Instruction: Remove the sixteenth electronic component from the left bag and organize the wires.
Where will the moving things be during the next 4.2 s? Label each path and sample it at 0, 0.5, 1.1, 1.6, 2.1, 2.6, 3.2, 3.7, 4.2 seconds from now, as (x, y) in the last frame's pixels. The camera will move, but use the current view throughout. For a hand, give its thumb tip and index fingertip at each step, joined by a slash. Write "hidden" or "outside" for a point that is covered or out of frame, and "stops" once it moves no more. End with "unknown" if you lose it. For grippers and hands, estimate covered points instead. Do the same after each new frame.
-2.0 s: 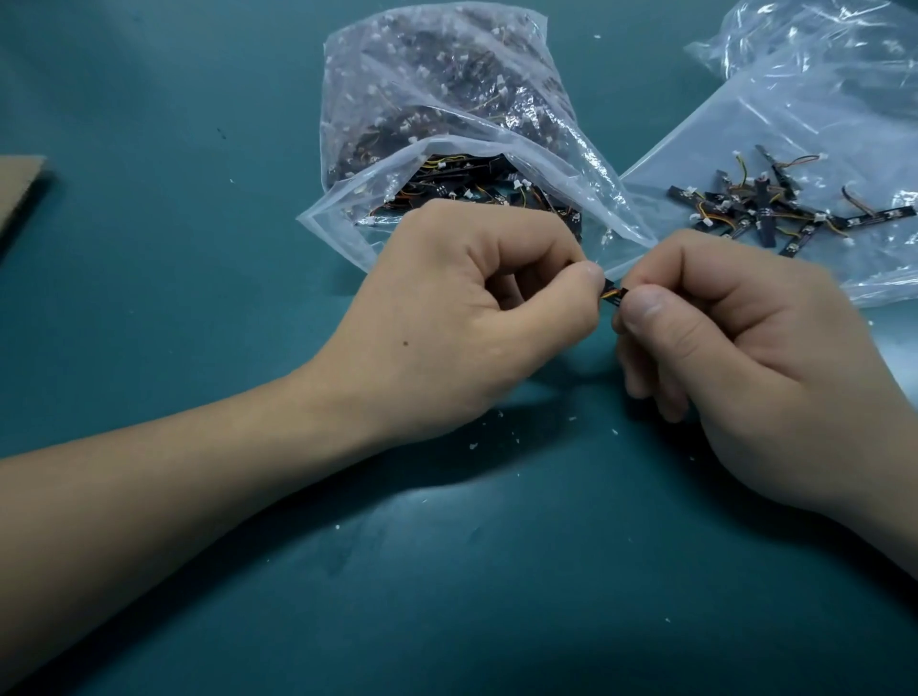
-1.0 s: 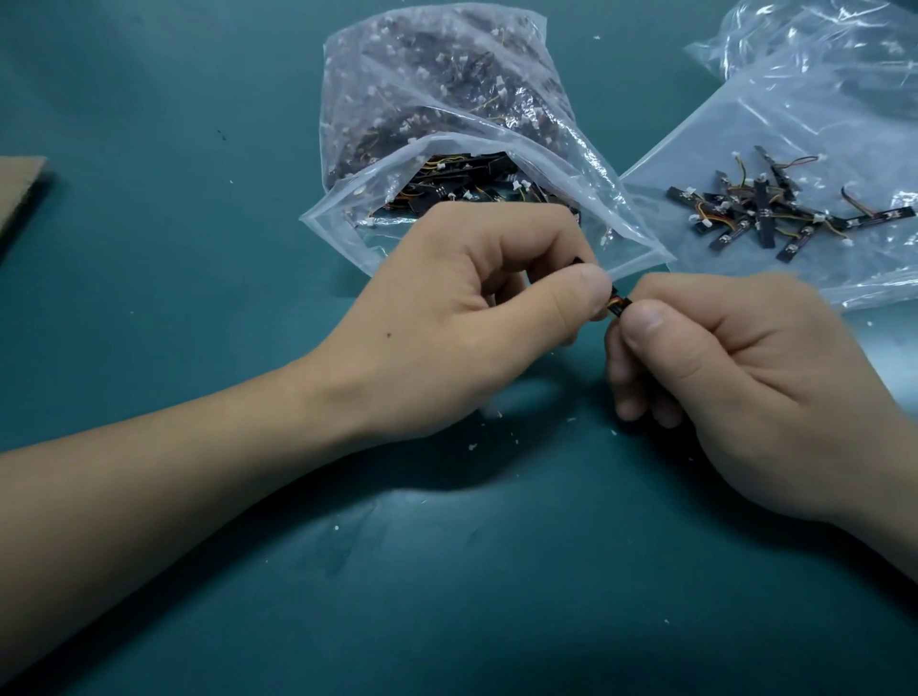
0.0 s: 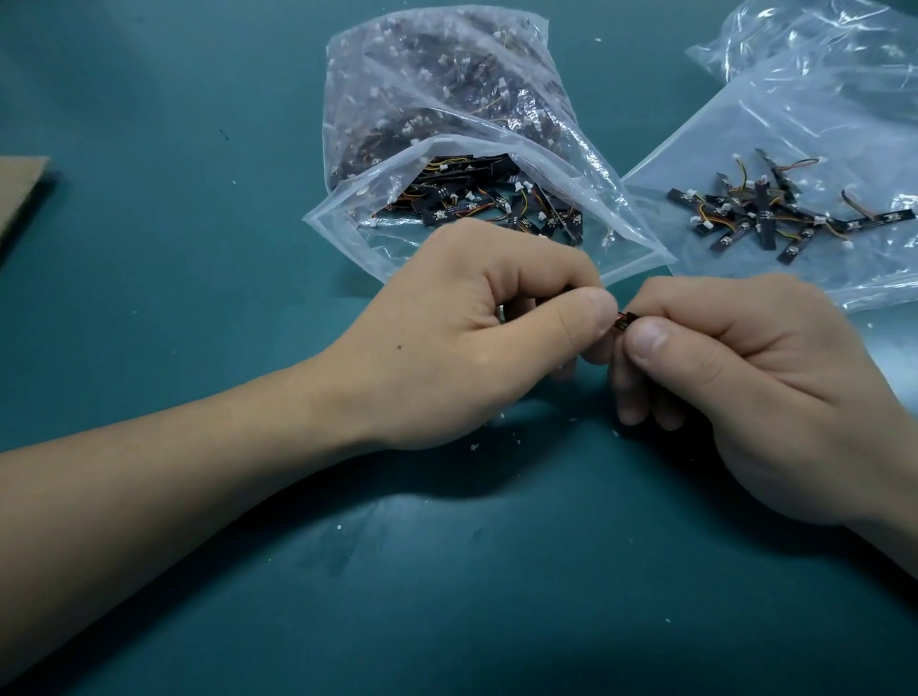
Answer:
black circuit strip with wires: (624, 321) (613, 341) (614, 353) (618, 349) (613, 349) (615, 333) (609, 328) (615, 323) (624, 316)
left hand: (598, 300)/(599, 357) (581, 343)/(565, 383) (583, 357)/(566, 387) (579, 354)/(541, 384) (571, 358)/(558, 397) (570, 340)/(557, 380) (579, 327)/(574, 378) (578, 320)/(577, 380) (584, 301)/(588, 367)
right hand: (628, 310)/(621, 385) (635, 352)/(634, 408) (636, 362)/(648, 411) (637, 356)/(647, 411) (637, 355)/(650, 408) (632, 344)/(643, 403) (628, 328)/(631, 400) (640, 313)/(628, 394) (648, 304)/(629, 383)

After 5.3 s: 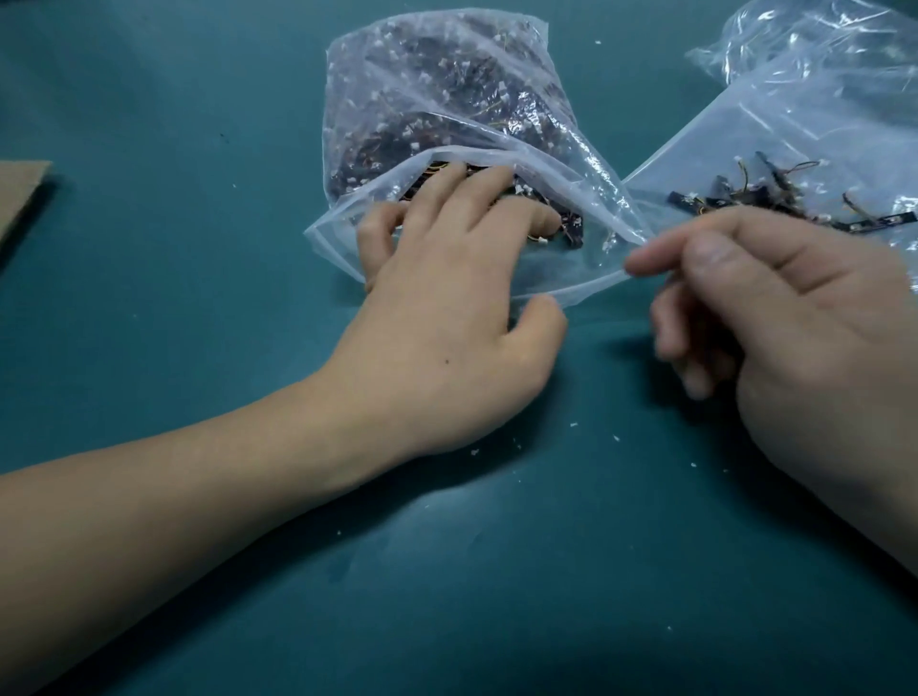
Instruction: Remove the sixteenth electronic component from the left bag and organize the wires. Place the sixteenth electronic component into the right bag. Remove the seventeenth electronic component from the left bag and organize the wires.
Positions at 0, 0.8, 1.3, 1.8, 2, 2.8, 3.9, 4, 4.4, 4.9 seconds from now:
black circuit strip with wires: hidden (551, 246) (541, 267) (585, 290) (610, 271) (632, 289) (628, 313) (619, 322) (603, 338) (603, 339)
left hand: (544, 299)/(564, 239) (539, 233)/(540, 225) (519, 190)/(547, 199) (595, 289)/(615, 240) (578, 269)/(591, 255) (594, 291)/(588, 314) (589, 333)/(564, 370) (582, 342)/(549, 381) (576, 348)/(530, 385) (584, 349)/(530, 384)
right hand: (702, 232)/(633, 269) (604, 317)/(599, 273) (634, 287)/(602, 253) (615, 302)/(605, 335) (654, 270)/(637, 318) (665, 281)/(622, 340) (651, 312)/(606, 350) (643, 318)/(603, 360) (617, 340)/(603, 391) (621, 346)/(612, 402)

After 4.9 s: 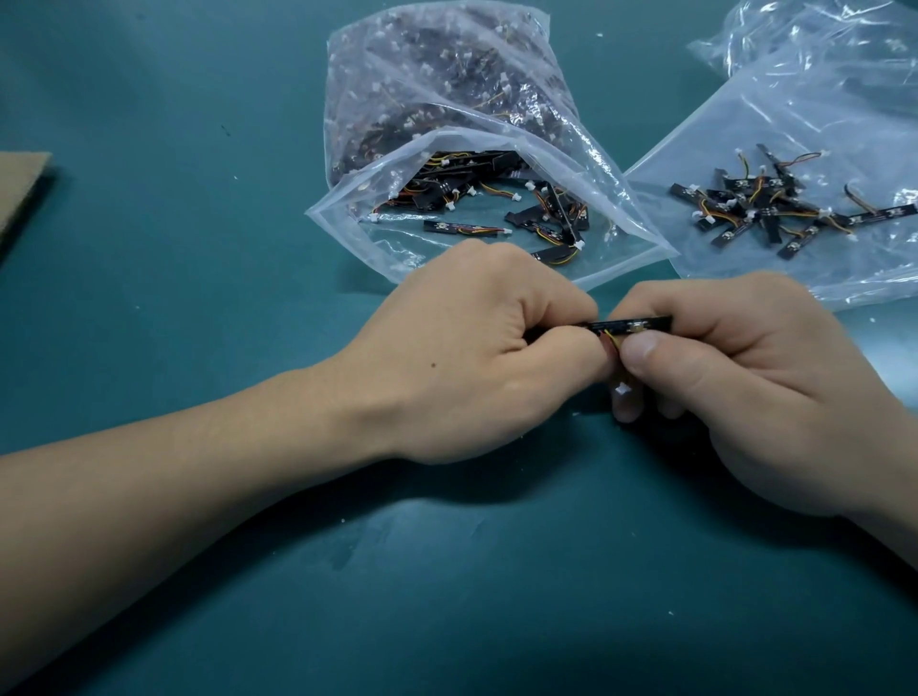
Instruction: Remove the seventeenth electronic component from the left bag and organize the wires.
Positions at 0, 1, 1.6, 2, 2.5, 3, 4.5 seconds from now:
black circuit strip with wires: (605, 327) (610, 336) (605, 331) (616, 311) (610, 305) (616, 320) (748, 246)
left hand: (586, 337)/(531, 373) (589, 342)/(513, 360) (593, 335)/(520, 365) (569, 316)/(532, 359) (574, 316)/(521, 368) (591, 321)/(517, 375) (528, 287)/(560, 270)
right hand: (623, 334)/(614, 389) (634, 339)/(630, 402) (630, 323)/(622, 392) (648, 298)/(615, 361) (630, 308)/(606, 320) (623, 321)/(608, 351) (594, 331)/(569, 334)

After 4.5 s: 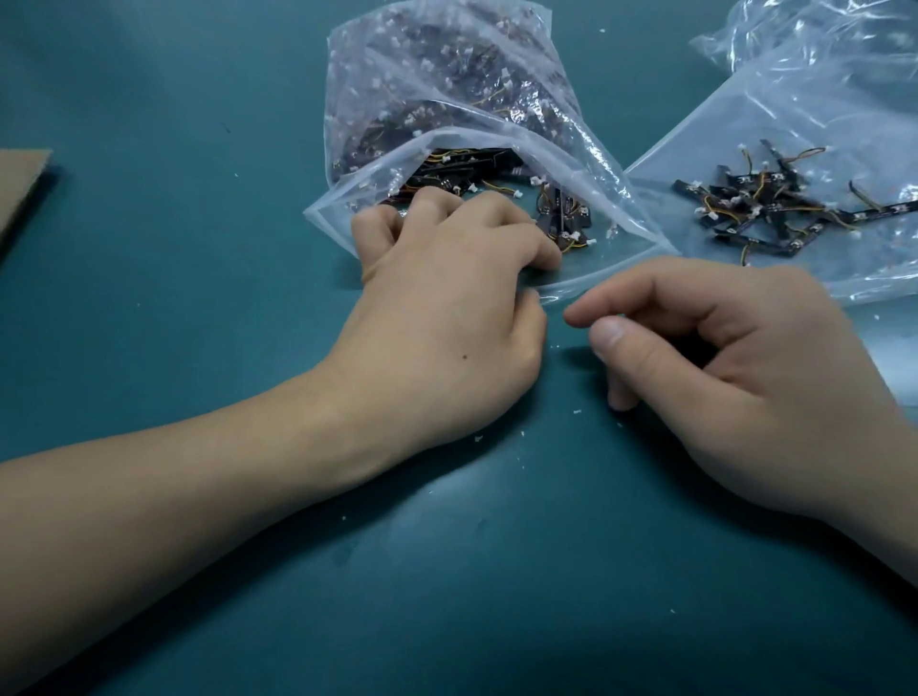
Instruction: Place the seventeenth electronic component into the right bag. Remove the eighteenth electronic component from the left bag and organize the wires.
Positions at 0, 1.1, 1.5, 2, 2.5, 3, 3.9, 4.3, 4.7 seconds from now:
black circuit strip with wires: hidden (607, 259) (628, 254) (626, 261) stops
left hand: (529, 285)/(561, 268) (585, 249)/(586, 247) (604, 255)/(601, 247) (599, 261)/(593, 258) (600, 262)/(596, 262) (599, 265)/(590, 259) (606, 255)/(588, 266) stops
right hand: (596, 329)/(571, 332) (622, 276)/(631, 272) (646, 263)/(658, 268) (648, 264)/(659, 263) (646, 264)/(659, 267) (653, 259)/(663, 258) (647, 266)/(654, 267) (652, 268)/(658, 274) (652, 263)/(660, 266)

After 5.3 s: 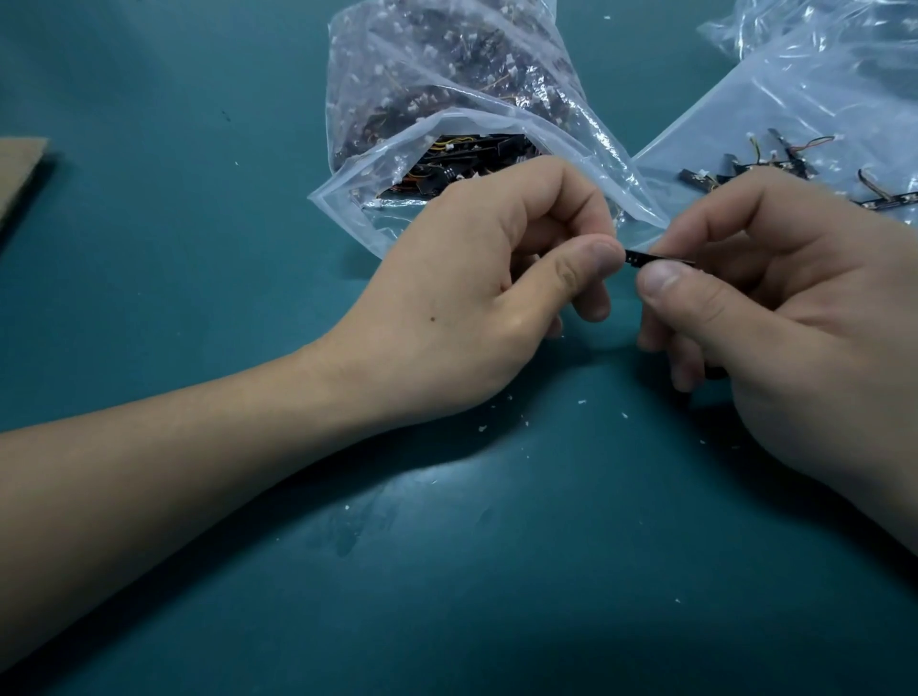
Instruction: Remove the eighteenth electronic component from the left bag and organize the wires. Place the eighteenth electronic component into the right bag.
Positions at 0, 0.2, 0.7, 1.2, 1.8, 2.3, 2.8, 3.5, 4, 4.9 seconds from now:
black circuit strip with wires: (637, 258) (637, 251) (634, 252) (617, 260) (654, 278) (890, 95) hidden hidden hidden hidden
black circuit strip with wires: hidden hidden hidden hidden hidden hidden hidden hidden (533, 250) (578, 254)
left hand: (606, 243)/(599, 255) (612, 235)/(600, 250) (609, 238)/(596, 252) (602, 217)/(592, 234) (622, 250)/(593, 316) (537, 149)/(553, 209) (568, 269)/(591, 255) (575, 278)/(577, 221) (558, 241)/(584, 228) (557, 251)/(582, 252)
right hand: (656, 260)/(661, 264) (658, 252)/(666, 255) (648, 260)/(663, 260) (620, 281)/(633, 370) (643, 281)/(636, 353) (734, 167)/(706, 135) (569, 361)/(575, 368) (568, 372)/(577, 379) (574, 349)/(572, 358) (634, 267)/(627, 260)

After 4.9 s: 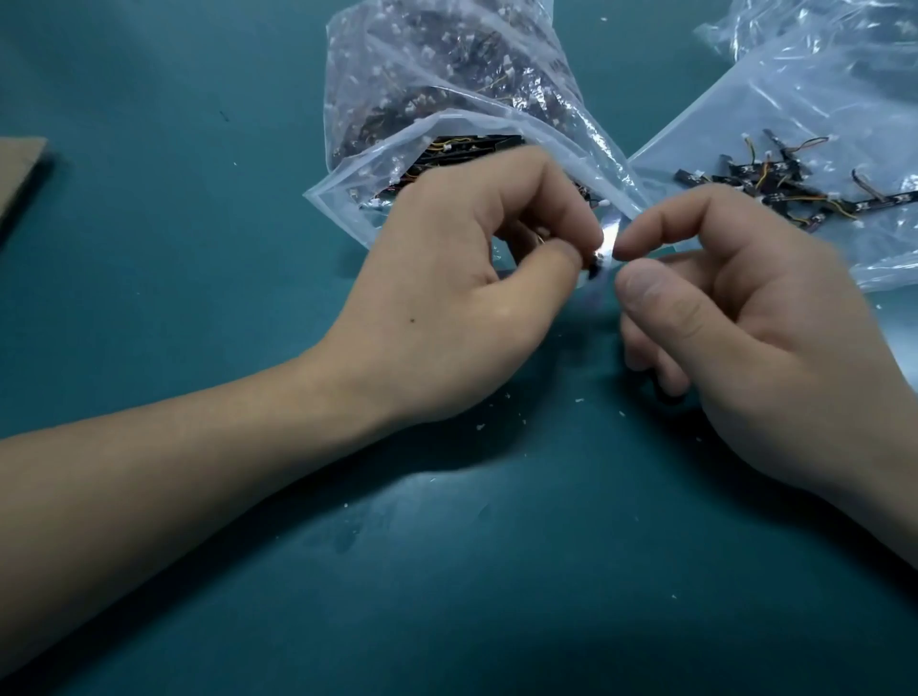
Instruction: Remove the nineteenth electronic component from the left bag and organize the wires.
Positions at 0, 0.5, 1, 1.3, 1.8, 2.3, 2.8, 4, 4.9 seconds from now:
black circuit strip with wires: (577, 255) (614, 268) (624, 264) (616, 248) (620, 256) (619, 260) stops
left hand: (555, 252)/(580, 253) (576, 245)/(607, 226) (600, 248)/(587, 259) (592, 234)/(587, 248) (599, 243)/(594, 258) (597, 242)/(590, 261) (584, 248)/(572, 269) (605, 265)/(596, 299) (597, 270)/(603, 265)
right hand: (632, 268)/(625, 260) (630, 274)/(618, 281) (642, 277)/(624, 298) (640, 269)/(630, 270) (633, 267)/(639, 279) (629, 272)/(635, 285) (630, 272)/(637, 284) (622, 270)/(629, 256) (653, 264)/(612, 313)

